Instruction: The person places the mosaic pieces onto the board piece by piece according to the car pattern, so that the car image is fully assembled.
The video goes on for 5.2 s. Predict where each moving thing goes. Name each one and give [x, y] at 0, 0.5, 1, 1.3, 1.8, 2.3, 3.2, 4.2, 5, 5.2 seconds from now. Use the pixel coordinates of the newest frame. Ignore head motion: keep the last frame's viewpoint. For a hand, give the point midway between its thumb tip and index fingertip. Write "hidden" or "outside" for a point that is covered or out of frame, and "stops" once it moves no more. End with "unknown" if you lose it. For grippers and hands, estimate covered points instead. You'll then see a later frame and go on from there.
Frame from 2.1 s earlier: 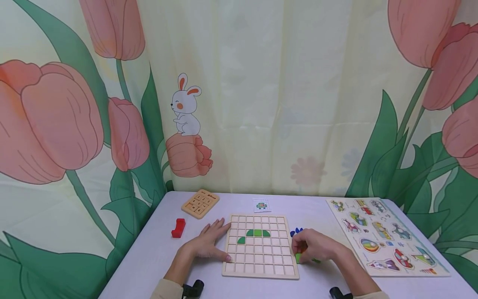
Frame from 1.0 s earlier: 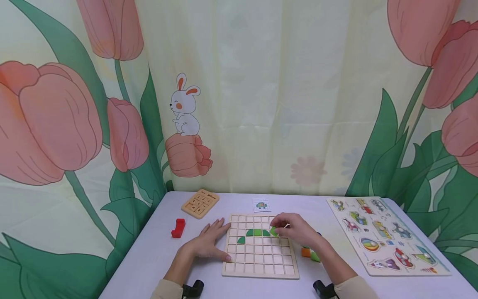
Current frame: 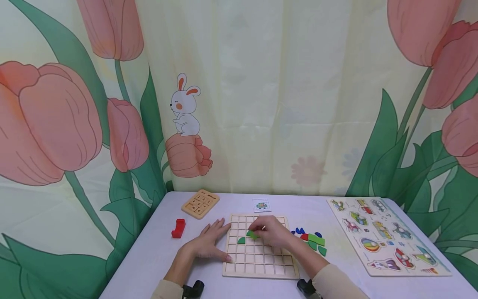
right hand: [253, 234] [250, 237] [249, 239] [249, 242] [249, 244] [261, 236] [299, 245] [305, 256] [300, 255] [299, 255]

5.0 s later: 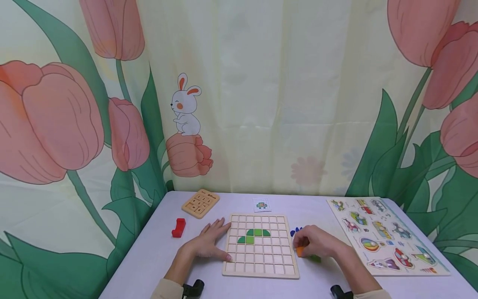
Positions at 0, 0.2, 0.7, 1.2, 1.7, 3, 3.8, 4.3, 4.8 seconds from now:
orange square tile: [300, 251] [299, 251] [296, 239] [284, 235] [269, 231] [258, 239] stops
right hand: [300, 255] [298, 254] [295, 239] [285, 235] [270, 231] [257, 239] [257, 242] [256, 243] [260, 237]

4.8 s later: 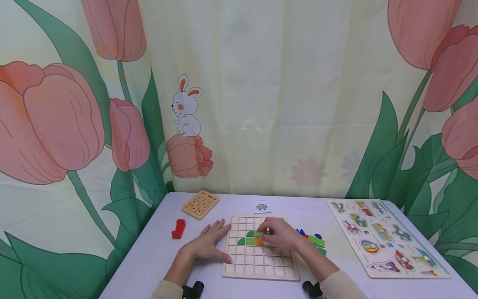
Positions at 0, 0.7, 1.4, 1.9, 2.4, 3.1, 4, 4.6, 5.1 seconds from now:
red quarter-circle tile: [304, 237] [304, 237] [304, 237] [303, 237] [303, 237] [304, 237] [301, 229] [292, 228] [282, 232]
right hand: [260, 238] [280, 225] [301, 230] [305, 239] [305, 239] [307, 240] [301, 234] [292, 230] [281, 233]

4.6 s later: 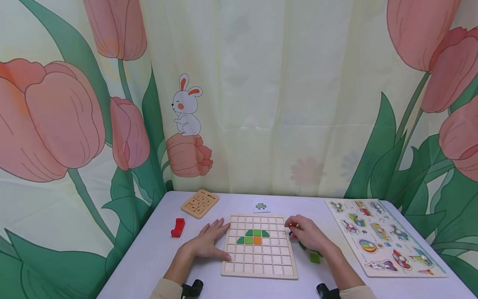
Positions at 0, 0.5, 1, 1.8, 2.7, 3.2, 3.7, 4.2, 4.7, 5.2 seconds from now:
red quarter-circle tile: [291, 228] [281, 231] [272, 235] [267, 238] stops
right hand: [290, 229] [280, 232] [271, 235] [267, 238] [263, 243] [264, 243] [263, 244] [278, 228] [292, 224] [301, 236]

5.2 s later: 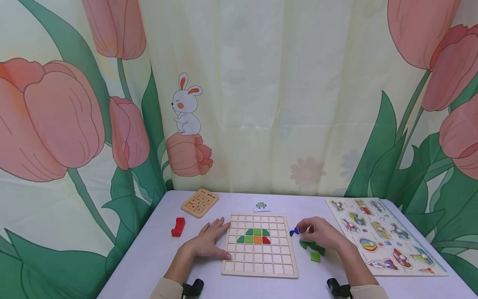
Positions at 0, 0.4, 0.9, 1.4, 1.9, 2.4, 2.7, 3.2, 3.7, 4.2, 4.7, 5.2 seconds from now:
dark green quarter-circle tile: [303, 243] [303, 243] [301, 242] [301, 242] [300, 239] [297, 240] [292, 235] [286, 229] [277, 235] [274, 238] stops
right hand: [301, 236] [304, 245] [301, 245] [302, 245] [301, 242] [299, 242] [294, 237] [284, 230] [276, 236] [274, 239] stops

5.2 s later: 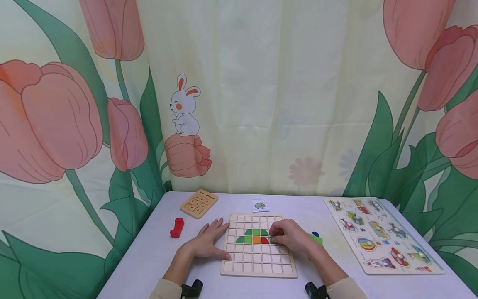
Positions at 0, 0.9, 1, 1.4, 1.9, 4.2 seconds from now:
right hand: [273, 241] [272, 243] [272, 243] [272, 242] [285, 228] [305, 247]

